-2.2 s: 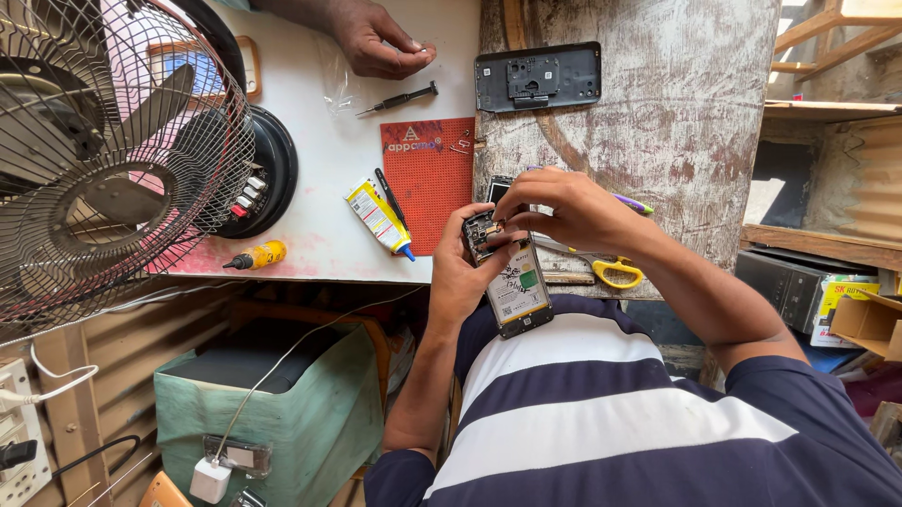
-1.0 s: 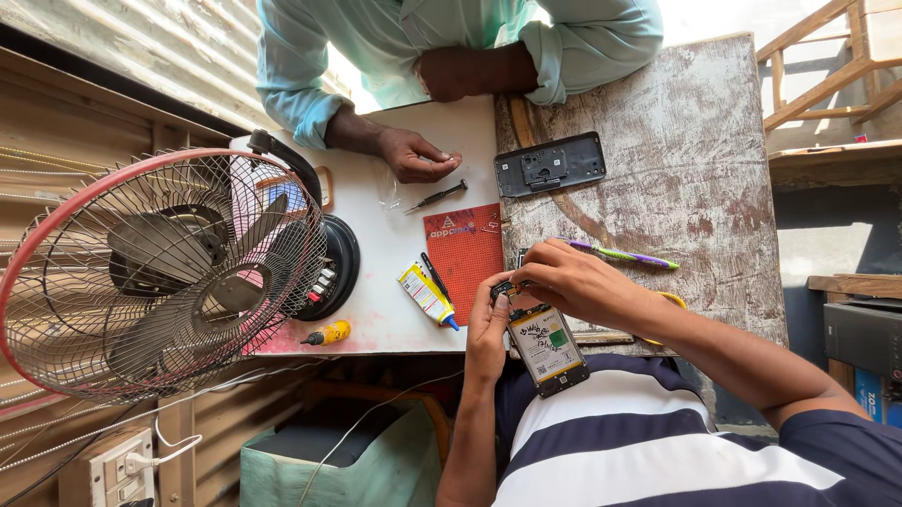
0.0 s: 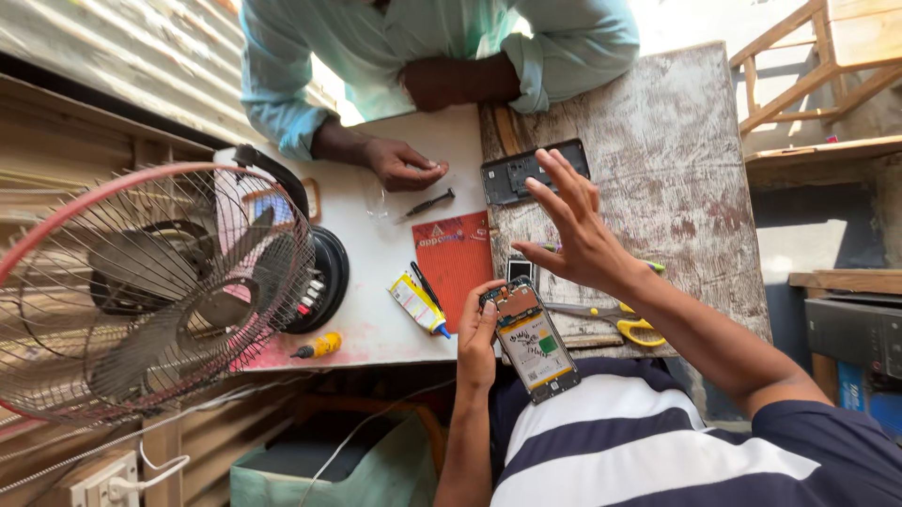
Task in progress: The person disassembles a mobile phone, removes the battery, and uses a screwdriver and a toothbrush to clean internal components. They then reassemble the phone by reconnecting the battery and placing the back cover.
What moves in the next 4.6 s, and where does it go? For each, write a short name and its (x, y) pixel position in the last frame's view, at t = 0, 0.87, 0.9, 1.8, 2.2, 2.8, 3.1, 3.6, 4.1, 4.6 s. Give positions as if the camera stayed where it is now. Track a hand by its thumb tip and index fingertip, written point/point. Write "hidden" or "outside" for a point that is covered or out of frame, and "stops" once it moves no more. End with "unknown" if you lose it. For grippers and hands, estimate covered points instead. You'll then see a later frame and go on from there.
left hand: (491, 300)/(504, 280) (477, 301)/(506, 282) (474, 302)/(506, 282) (519, 304)/(517, 289) (525, 305)/(522, 289) (514, 309)/(520, 292) (505, 310)/(512, 291) (503, 308)/(504, 295) (521, 306)/(513, 293) (519, 303)/(512, 294)
right hand: (516, 247)/(532, 183) (541, 291)/(526, 277) (541, 292)/(526, 278) (541, 298)/(527, 276) (534, 301)/(525, 289) (537, 312)/(519, 290) (523, 297)/(524, 288) (525, 298)/(519, 288) (544, 301)/(527, 281) (558, 296)/(541, 283)

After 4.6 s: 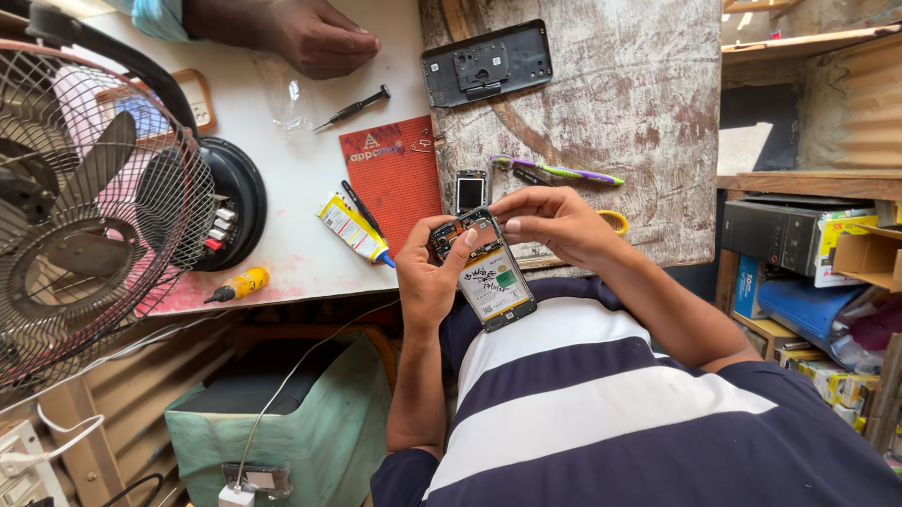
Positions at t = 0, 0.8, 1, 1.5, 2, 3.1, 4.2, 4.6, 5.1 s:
right hand: (513, 223)/(494, 209) (504, 237)/(492, 213) (512, 250)/(493, 224) (517, 270)/(498, 243) (515, 265)/(496, 242) (498, 230)/(486, 210) (506, 226)/(496, 215) stops

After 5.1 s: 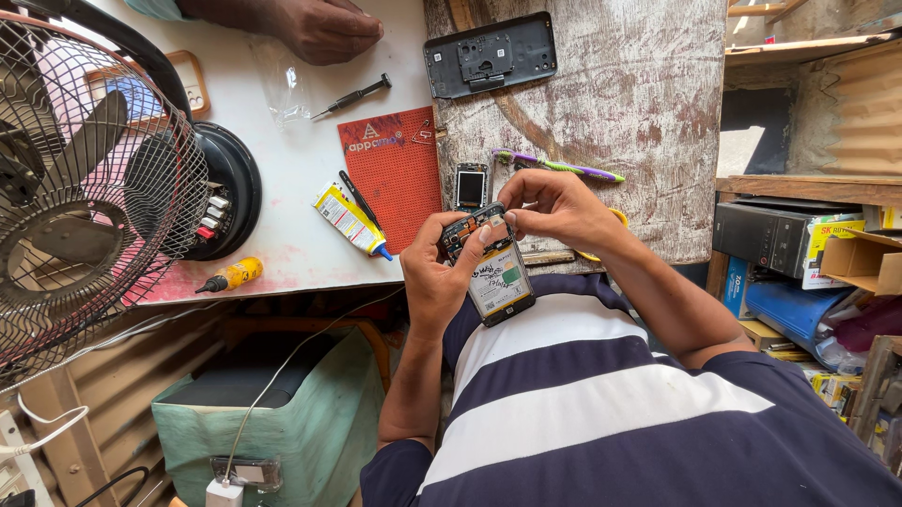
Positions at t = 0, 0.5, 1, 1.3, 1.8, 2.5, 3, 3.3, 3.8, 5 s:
left hand: (484, 231)/(474, 220) (481, 230)/(469, 223) (482, 233)/(470, 225) (486, 239)/(473, 229) (489, 242)/(476, 230) (477, 228)/(468, 211) (470, 255)/(450, 205) (469, 254)/(447, 207) (469, 254)/(450, 206) (475, 230)/(464, 208)
right hand: (506, 217)/(500, 210) (508, 225)/(507, 210) (511, 226)/(508, 212) (516, 223)/(513, 204) (511, 228)/(504, 211) (492, 250)/(492, 198) (488, 246)/(493, 200) (489, 249)/(494, 198) (483, 249)/(493, 195) (501, 225)/(497, 205)

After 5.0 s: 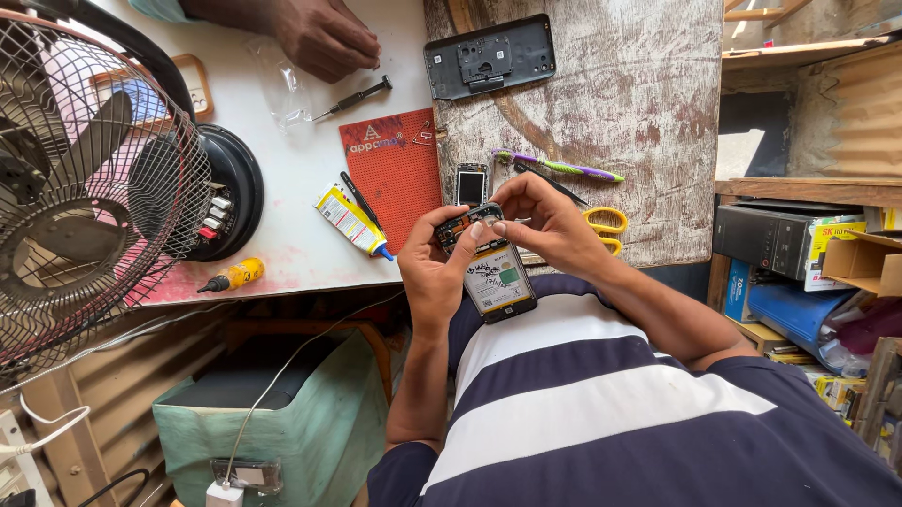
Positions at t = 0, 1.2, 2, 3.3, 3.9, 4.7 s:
small black plastic motherboard cover: (485, 62) (485, 62) (481, 58) (496, 60) (502, 68) (527, 118)
left hand: (475, 229)/(463, 208) (472, 230)/(465, 205) (454, 219)/(450, 203) (454, 216)/(451, 196) (453, 217)/(451, 195) (462, 232)/(449, 194)
right hand: (500, 225)/(497, 204) (493, 215)/(497, 202) (501, 77)/(496, 25) (524, 41)/(522, 43) (526, 87)/(526, 80) (545, 132)/(551, 125)

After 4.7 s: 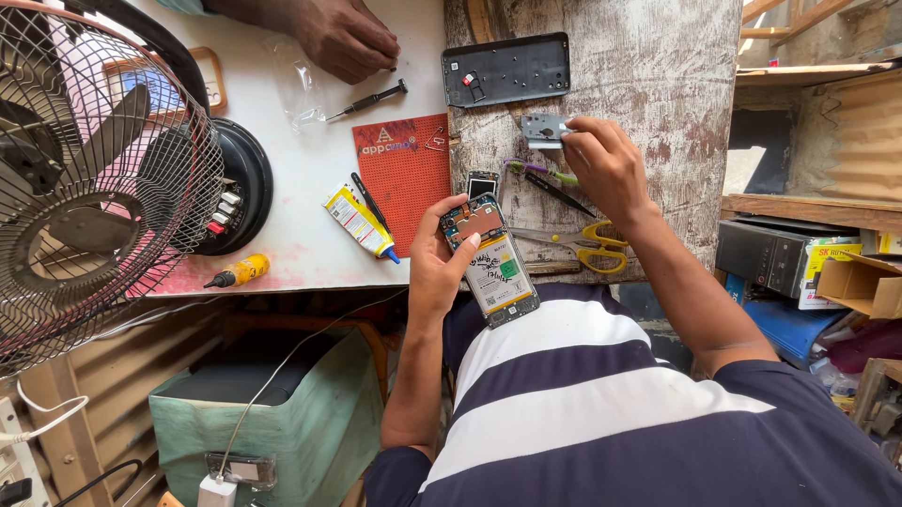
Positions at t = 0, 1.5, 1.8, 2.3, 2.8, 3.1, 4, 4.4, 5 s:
small black plastic motherboard cover: (545, 130) (541, 131) (541, 131) (541, 131) (538, 131) (522, 179) (482, 230) (479, 230) (491, 233)
left hand: (476, 237)/(465, 199) (492, 245)/(482, 204) (490, 247)/(480, 205) (477, 234)/(472, 203) (470, 233)/(465, 204) (454, 227)/(466, 199) (460, 227)/(471, 202) (460, 226)/(473, 200) (465, 232)/(481, 210)
right hand: (561, 144)/(567, 137) (509, 243)/(501, 204) (518, 230)/(503, 206) (512, 210)/(501, 197) (548, 154)/(547, 111) (540, 200)/(530, 161) (509, 241)/(492, 208) (509, 250)/(481, 221) (514, 206)/(502, 202)

